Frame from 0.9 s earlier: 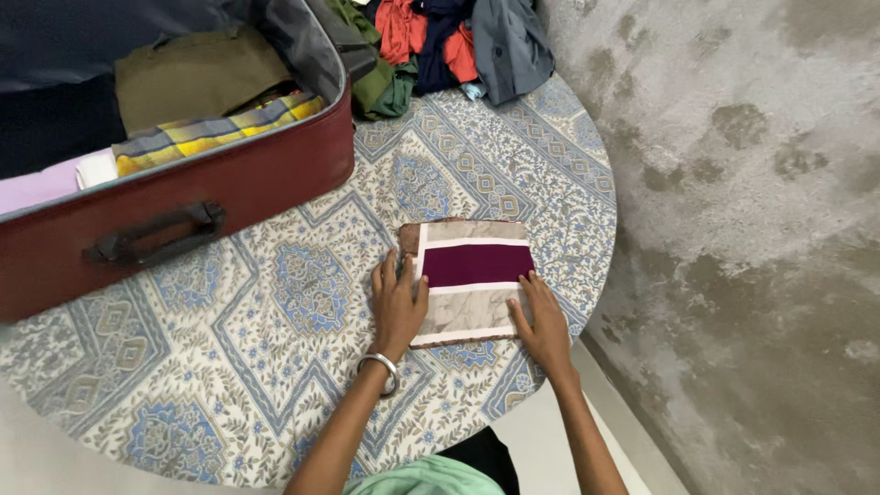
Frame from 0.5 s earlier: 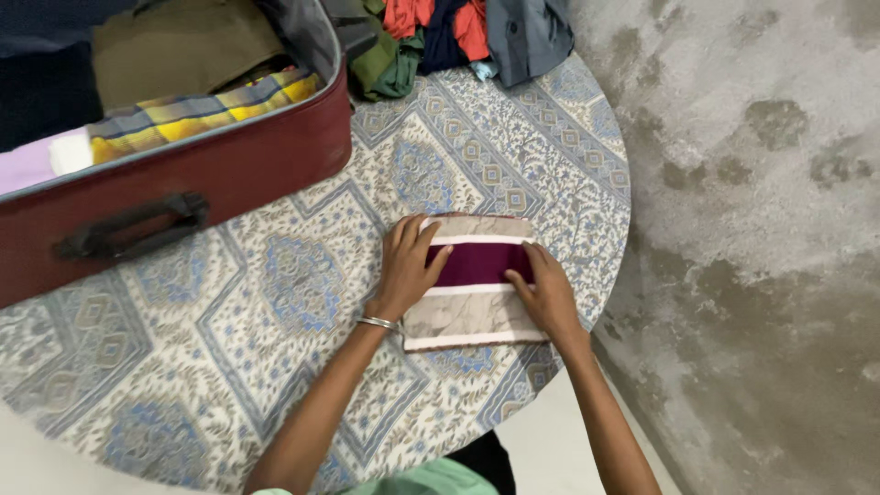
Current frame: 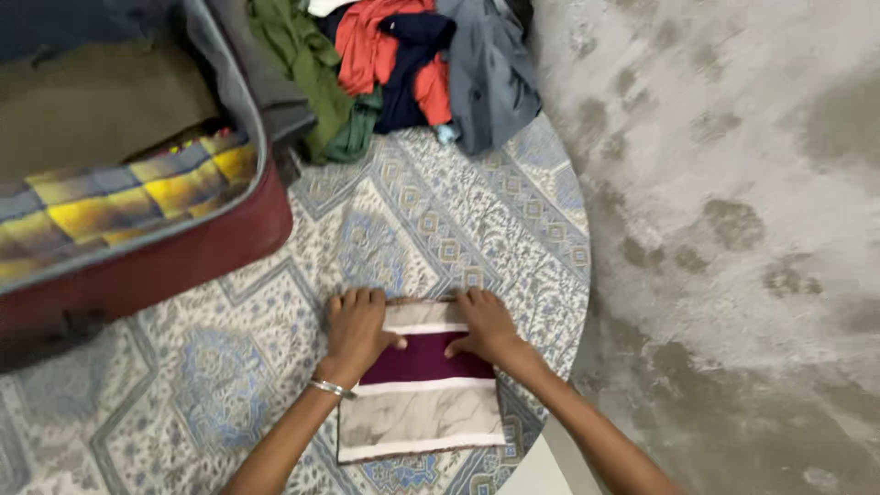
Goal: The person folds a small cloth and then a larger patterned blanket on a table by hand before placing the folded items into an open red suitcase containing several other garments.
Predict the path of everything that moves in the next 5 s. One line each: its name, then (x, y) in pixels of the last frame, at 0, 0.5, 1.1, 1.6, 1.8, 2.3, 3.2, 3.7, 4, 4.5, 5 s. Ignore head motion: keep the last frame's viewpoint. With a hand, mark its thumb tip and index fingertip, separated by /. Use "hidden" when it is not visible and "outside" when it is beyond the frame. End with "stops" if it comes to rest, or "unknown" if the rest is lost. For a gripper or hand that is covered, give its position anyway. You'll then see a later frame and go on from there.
folded beige cloth with purple stripe: (419, 378) (405, 367) (386, 313) (274, 192) (200, 172) (212, 254) (49, 267) outside outside outside outside
left hand: (404, 348)/(381, 302) (364, 326)/(359, 310) (327, 288)/(314, 287) (186, 208)/(165, 198) (90, 183)/(52, 169) (98, 245)/(123, 248) outside outside outside outside outside
right hand: (452, 358)/(452, 293) (428, 338)/(424, 297) (429, 276)/(427, 266) (347, 167)/(341, 147) (307, 117)/(311, 76) (264, 159)/(265, 167) (125, 204)/(132, 200) (46, 235)/(51, 209) (23, 252)/(19, 224) outside outside

